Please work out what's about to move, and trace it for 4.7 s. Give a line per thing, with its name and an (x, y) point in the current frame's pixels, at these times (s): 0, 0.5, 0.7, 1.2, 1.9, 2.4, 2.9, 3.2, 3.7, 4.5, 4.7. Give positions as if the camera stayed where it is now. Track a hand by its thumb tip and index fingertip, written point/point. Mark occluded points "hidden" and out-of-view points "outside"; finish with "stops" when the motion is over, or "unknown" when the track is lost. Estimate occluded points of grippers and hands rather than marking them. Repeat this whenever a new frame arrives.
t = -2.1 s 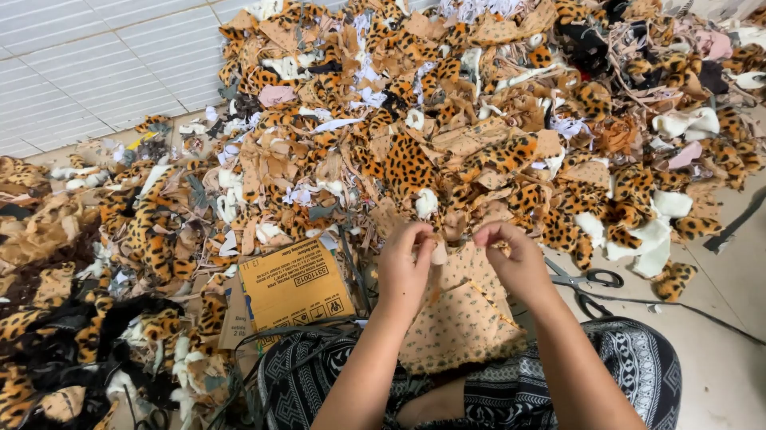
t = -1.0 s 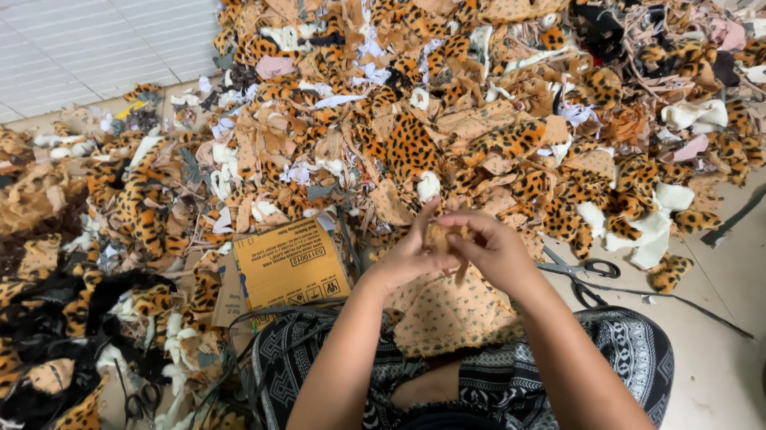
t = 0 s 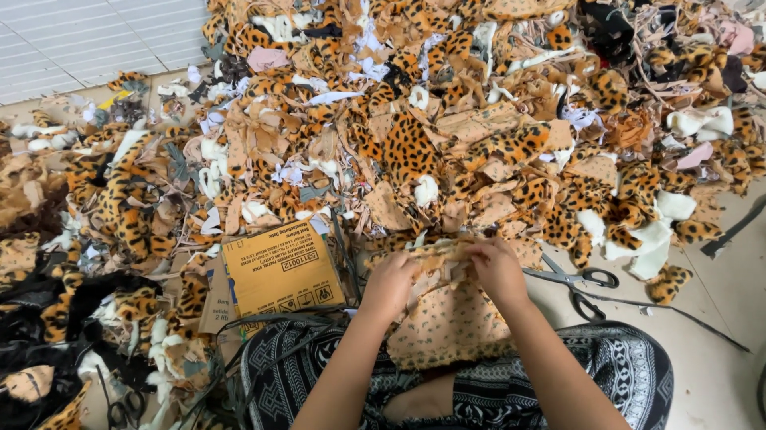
thin tan fabric scrap: (440, 253) (428, 268) (428, 268) (428, 268) (428, 268) (428, 268) hidden hidden hidden hidden hidden
small leopard-print fur scrap: hidden hidden (441, 225) (407, 268) (432, 297) (429, 286) (424, 333) stops
tan-backed spotted fur scrap: hidden hidden hidden hidden hidden hidden hidden (443, 219) (452, 199) (435, 240) (435, 273)
left hand: (416, 273)/(417, 268) (409, 276)/(417, 278) (402, 280)/(417, 277) (427, 243)/(424, 239) (425, 289)/(416, 282) (438, 306)/(432, 275) (439, 283)/(430, 259) (433, 269)/(426, 245) (443, 181)/(439, 155) (418, 236)/(426, 221) (397, 284)/(404, 265)
right hand: (474, 261)/(467, 255) (457, 223)/(451, 211) (460, 202)/(451, 198) (446, 256)/(437, 252) (458, 281)/(469, 267) (438, 302)/(448, 268) (445, 221)/(450, 210) (448, 207)/(448, 194) (467, 193)/(450, 166) (452, 267)/(453, 228) (470, 291)/(455, 256)

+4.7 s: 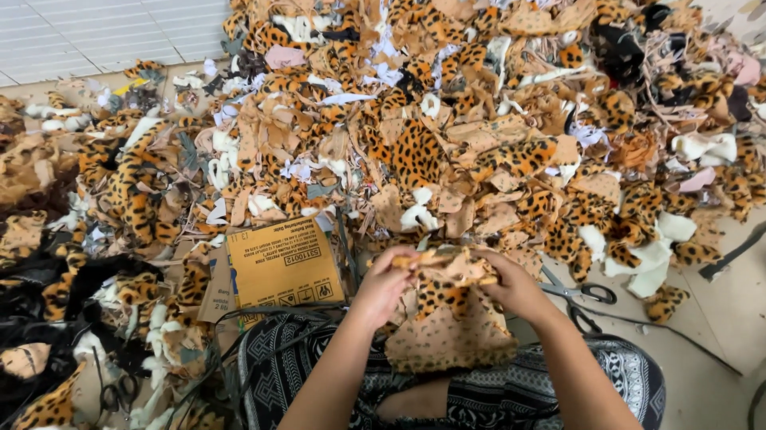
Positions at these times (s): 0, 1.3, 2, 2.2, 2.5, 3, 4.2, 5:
tan-backed spotted fur scrap: (448, 264) (458, 313) (458, 313) (458, 313) (458, 313) (458, 313) (458, 313) hidden
curved tan fur strip: hidden hidden (460, 188) (484, 199) (485, 217) (467, 225) (446, 350) (453, 357)
left hand: (411, 271)/(419, 253) (441, 298)/(433, 267) (435, 261)/(430, 240) (444, 243)/(438, 214) (480, 235)/(479, 244) (452, 218)/(466, 203) (409, 356)/(413, 359) (432, 298)/(435, 286)
right hand: (480, 284)/(466, 250) (473, 248)/(467, 227) (493, 198)/(483, 170) (512, 210)/(505, 174) (512, 244)/(498, 204) (467, 265)/(484, 213) (478, 356)/(481, 347) (456, 269)/(444, 255)

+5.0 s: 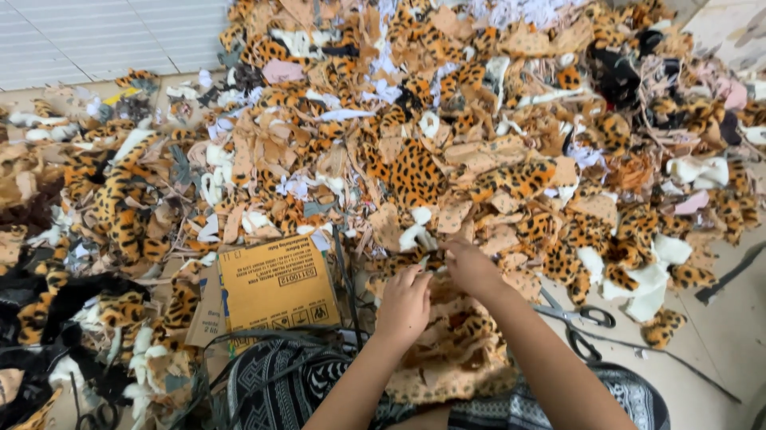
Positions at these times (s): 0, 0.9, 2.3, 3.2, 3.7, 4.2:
white fur scrap: (416, 232) (449, 244) (465, 335) (481, 336) (472, 358) (472, 358)
tan-backed leopard fur patch: (384, 227) (384, 227) (384, 227) (384, 227) (384, 227) (408, 222)
left hand: (427, 288)/(430, 277) (450, 244)/(438, 239) (468, 332)/(459, 309) (466, 355)/(464, 335) (444, 324)/(444, 312) (398, 279)/(401, 274)
right hand: (450, 263)/(438, 250) (465, 259)/(459, 247) (484, 315)/(479, 305) (496, 321)/(488, 303) (456, 287)/(443, 272) (434, 208)/(427, 206)

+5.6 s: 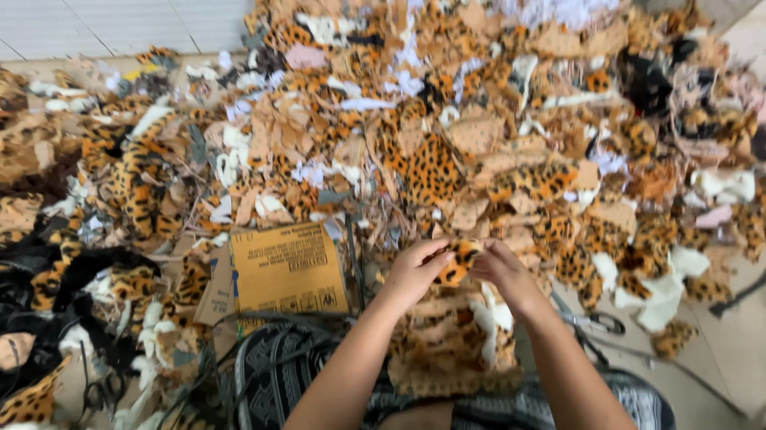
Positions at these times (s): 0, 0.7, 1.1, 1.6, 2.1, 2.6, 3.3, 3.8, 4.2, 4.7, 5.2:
tan-backed leopard fur patch: (457, 262) (451, 355) (455, 343) hidden hidden hidden hidden hidden hidden hidden hidden
narrow leopard fur strip: hidden hidden hidden hidden (435, 222) (444, 208) (499, 247) (458, 299) (457, 307) (456, 318) hidden
small lavender fabric scrap: hidden hidden hidden hidden hidden (457, 221) (424, 248) stops
orange leopard fur strip: hidden hidden hidden hidden hidden hidden hidden hidden hidden (452, 239) (490, 247)
left hand: (454, 253)/(450, 241) (429, 356)/(432, 349) (423, 343)/(426, 354) (444, 309)/(437, 283) (445, 308)/(439, 297) (435, 259)/(433, 240) (445, 259)/(446, 256) (412, 304)/(418, 291) (441, 297)/(445, 289) (432, 279)/(438, 270) (466, 239)/(482, 220)
right hand: (482, 249)/(471, 247) (468, 364)/(470, 354) (470, 351)/(481, 348) (450, 270)/(445, 253) (443, 249)/(427, 232) (464, 218)/(456, 198) (542, 238)/(557, 215) (499, 301)/(501, 286) (444, 246)/(433, 226) (456, 225)/(443, 221) (515, 253)/(506, 245)

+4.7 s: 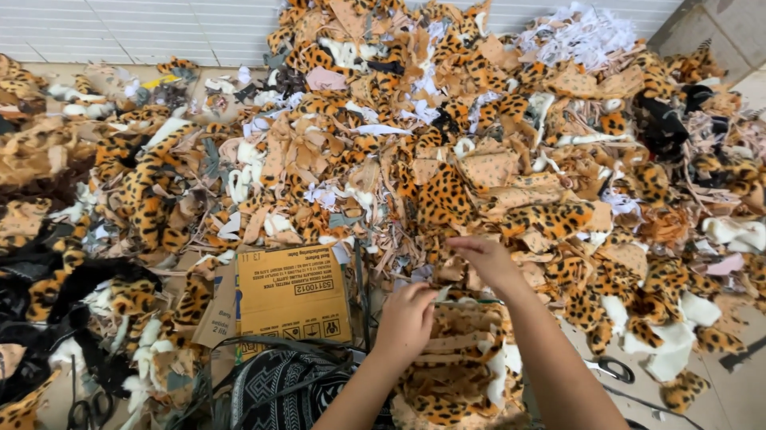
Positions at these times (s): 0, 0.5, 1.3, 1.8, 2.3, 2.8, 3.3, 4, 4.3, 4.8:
orange leopard fur strip: (455, 263) (495, 274) (468, 295) (446, 311) (459, 314) (462, 319) hidden hidden hidden hidden
small orange spotted fur scrap: hidden hidden hidden hidden hidden hidden hidden (441, 249) (475, 253) (456, 362)
left hand: (433, 303)/(438, 294) (470, 265)/(487, 247) (449, 307)/(448, 295) (420, 335)/(423, 322) (417, 327)/(427, 315) (451, 346)/(448, 310) (447, 335)/(438, 303) (422, 312)/(419, 299) (436, 314)/(434, 295) (434, 315)/(435, 299)
right hand: (459, 249)/(447, 244) (519, 282)/(511, 274) (511, 293)/(496, 286) (473, 317)/(466, 310) (512, 311)/(500, 307) (457, 346)/(487, 312) (434, 284)/(442, 265) (439, 255)/(435, 248) (492, 292)/(478, 266) (477, 406)/(461, 369)

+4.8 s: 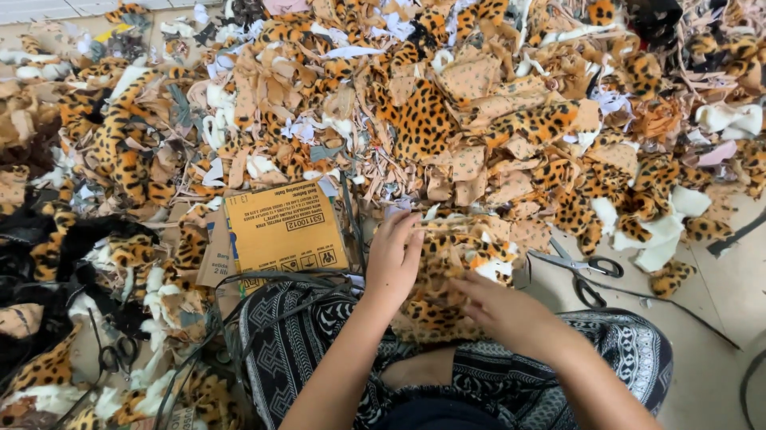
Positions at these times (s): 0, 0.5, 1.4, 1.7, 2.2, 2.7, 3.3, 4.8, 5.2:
small orange spotted fur scrap: (445, 269) (446, 297) (450, 299) hidden hidden hidden hidden hidden hidden
large leopard-print fur piece: (423, 122) (423, 122) (423, 122) (423, 122) (423, 122) (423, 122) (421, 157) (468, 269) (461, 266)
left hand: (419, 226)/(421, 214) (441, 319)/(441, 303) (445, 300)/(436, 264) (452, 291)/(448, 259) (442, 281)/(441, 253) (442, 285)/(442, 256) (430, 271)/(431, 251) (433, 266)/(427, 240) (426, 264)/(416, 221)
right hand: (467, 303)/(451, 275) (464, 311)/(455, 296) (464, 290)/(466, 262) (457, 268)/(469, 242) (448, 266)/(462, 241) (447, 270)/(463, 247) (432, 177)/(427, 174) (507, 267)/(513, 226) (504, 268)/(494, 245)

